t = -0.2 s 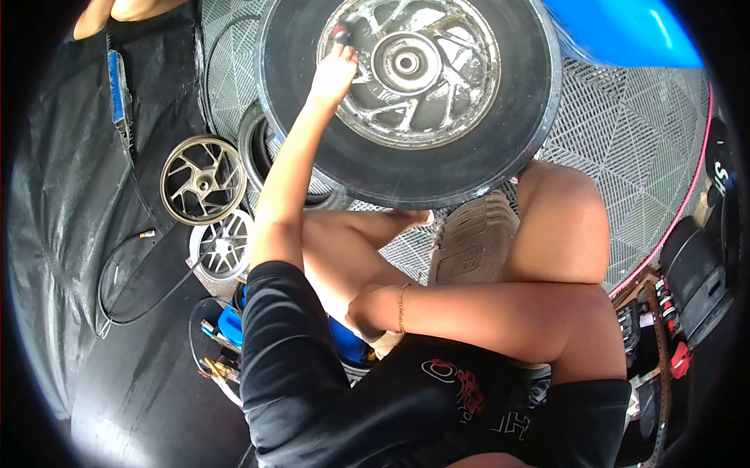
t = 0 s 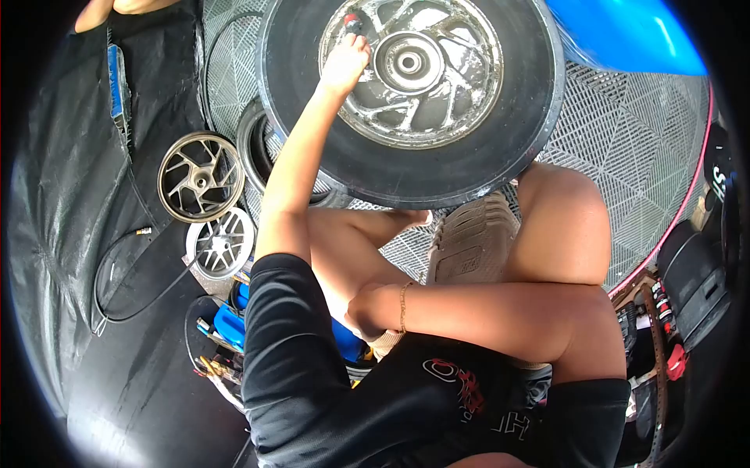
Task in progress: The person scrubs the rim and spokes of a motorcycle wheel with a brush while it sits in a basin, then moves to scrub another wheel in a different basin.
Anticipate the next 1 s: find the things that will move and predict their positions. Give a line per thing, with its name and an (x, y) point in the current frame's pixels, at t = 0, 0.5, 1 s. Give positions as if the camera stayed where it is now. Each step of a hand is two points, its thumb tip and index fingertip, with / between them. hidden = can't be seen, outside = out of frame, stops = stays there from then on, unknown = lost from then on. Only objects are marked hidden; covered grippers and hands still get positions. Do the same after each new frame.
small red and black scrub brush: (353, 27) (367, 47) (358, 19)
left hand: (358, 54)/(364, 39) (374, 43)/(371, 35) (365, 31)/(363, 21)

